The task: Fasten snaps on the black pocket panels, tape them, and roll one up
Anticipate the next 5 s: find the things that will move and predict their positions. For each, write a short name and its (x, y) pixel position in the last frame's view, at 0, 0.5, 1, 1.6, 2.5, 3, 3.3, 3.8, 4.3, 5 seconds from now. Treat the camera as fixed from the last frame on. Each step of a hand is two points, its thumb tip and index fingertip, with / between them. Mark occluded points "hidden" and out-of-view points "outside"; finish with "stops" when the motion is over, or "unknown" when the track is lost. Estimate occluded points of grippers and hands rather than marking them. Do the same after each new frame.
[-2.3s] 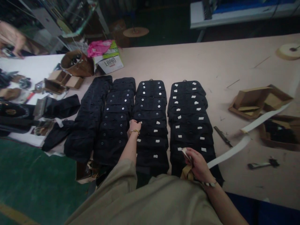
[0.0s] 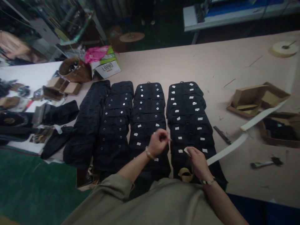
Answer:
long white double-sided tape strip: (219, 155) (217, 153) (221, 155) (222, 156) (229, 160) (234, 158) (230, 156) (226, 156) (215, 142) (215, 145)
left hand: (164, 135)/(163, 133) (138, 117)/(136, 115) (156, 117)/(156, 116) (157, 116)/(155, 114) (187, 153)/(188, 151) (190, 156)/(188, 148) (188, 155)/(189, 147) (180, 150)/(184, 147) (175, 142)/(174, 141) (144, 108)/(143, 105)
right hand: (187, 148)/(185, 151) (183, 146)/(182, 149) (187, 148)/(185, 152) (187, 148)/(185, 152) (187, 152)/(184, 156) (192, 151)/(195, 158) (189, 152)/(190, 155) (183, 149)/(184, 153) (182, 142)/(183, 147) (183, 139)/(181, 144)

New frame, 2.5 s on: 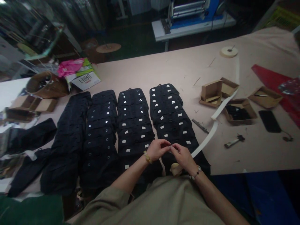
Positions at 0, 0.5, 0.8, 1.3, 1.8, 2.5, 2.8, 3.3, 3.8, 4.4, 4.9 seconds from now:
long white double-sided tape strip: (202, 145) (204, 142) (202, 141) (199, 142) (190, 132) (192, 135) (192, 135) (194, 131) (197, 137) (198, 134) (196, 136)
left hand: (171, 148)/(171, 145) (172, 149)/(169, 142) (171, 149)/(170, 141) (164, 146)/(167, 142) (159, 140)/(158, 139) (128, 113)/(127, 111) (141, 113)/(142, 113) (156, 120)/(155, 118) (166, 141)/(167, 140) (170, 146)/(164, 137) (157, 146)/(158, 144)
right hand: (171, 147)/(169, 150) (173, 144)/(177, 150) (171, 145)/(173, 148) (166, 144)/(168, 148) (166, 138)/(167, 143) (166, 136)/(166, 141) (165, 138)/(165, 141) (166, 137)/(171, 143) (167, 139)/(165, 142) (166, 140)/(174, 146) (161, 146)/(164, 149)

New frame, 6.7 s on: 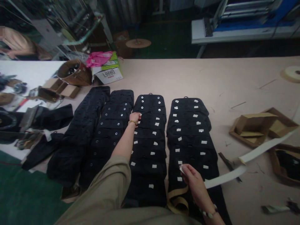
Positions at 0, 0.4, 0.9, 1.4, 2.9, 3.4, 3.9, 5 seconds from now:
long white double-sided tape strip: (220, 180) (220, 181) (225, 183) (235, 195) (239, 203) (229, 191) (228, 181) (220, 175)
left hand: (140, 115)/(140, 115) (140, 115)/(139, 116) (150, 120)/(146, 112) (176, 147)/(177, 141) (186, 189)/(185, 176) (179, 172)/(184, 173) (159, 110)/(157, 108) (155, 109)/(153, 105)
right hand: (181, 165)/(180, 169) (181, 166)/(180, 170) (186, 172)/(185, 173) (186, 180)/(182, 173) (189, 183)/(194, 193) (183, 171)/(183, 178) (193, 158)/(189, 160) (185, 159)/(183, 159)

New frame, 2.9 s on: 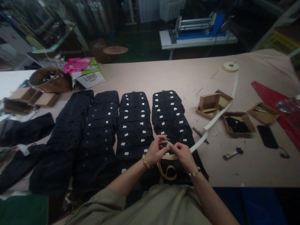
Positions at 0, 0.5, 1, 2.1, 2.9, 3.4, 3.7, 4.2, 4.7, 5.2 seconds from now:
long white double-sided tape strip: (199, 143) (195, 141) (196, 138) (190, 135) hidden hidden hidden (193, 140) (194, 117) (191, 130)
left hand: (168, 148)/(166, 140) (163, 142)/(166, 141) (143, 103)/(140, 101) (139, 102)/(137, 99) (159, 141)/(159, 138) (164, 149)/(163, 146) (170, 144)/(165, 135) (166, 137)/(166, 133) (165, 119)/(166, 117) (142, 97)/(141, 95)
right hand: (169, 144)/(175, 151) (166, 140)/(167, 145) (173, 131)/(171, 135) (167, 132)/(166, 135) unknown

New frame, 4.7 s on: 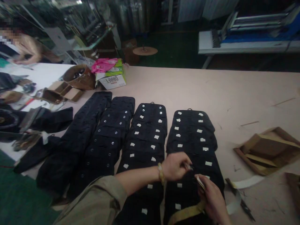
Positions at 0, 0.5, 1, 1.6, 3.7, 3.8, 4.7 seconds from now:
long white double-sided tape strip: (242, 184) (230, 203) (230, 200) (231, 209) (240, 218) (231, 203) (221, 197)
left hand: (187, 163)/(188, 160) (160, 113)/(160, 111) (143, 109)/(144, 110) (169, 146)/(169, 143) unknown
right hand: (199, 174)/(194, 178) (191, 178)/(187, 183) (189, 179)/(184, 183) (185, 187)/(187, 196) (202, 183)/(198, 186) (200, 181)/(196, 185) (190, 178)/(189, 182)

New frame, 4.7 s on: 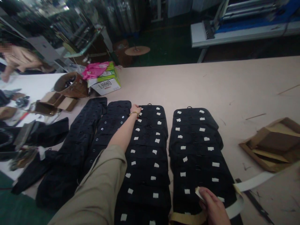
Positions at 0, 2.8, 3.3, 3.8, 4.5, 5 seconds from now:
long white double-sided tape strip: (235, 208) hidden hidden outside outside outside
left hand: (141, 108)/(139, 108) outside unknown

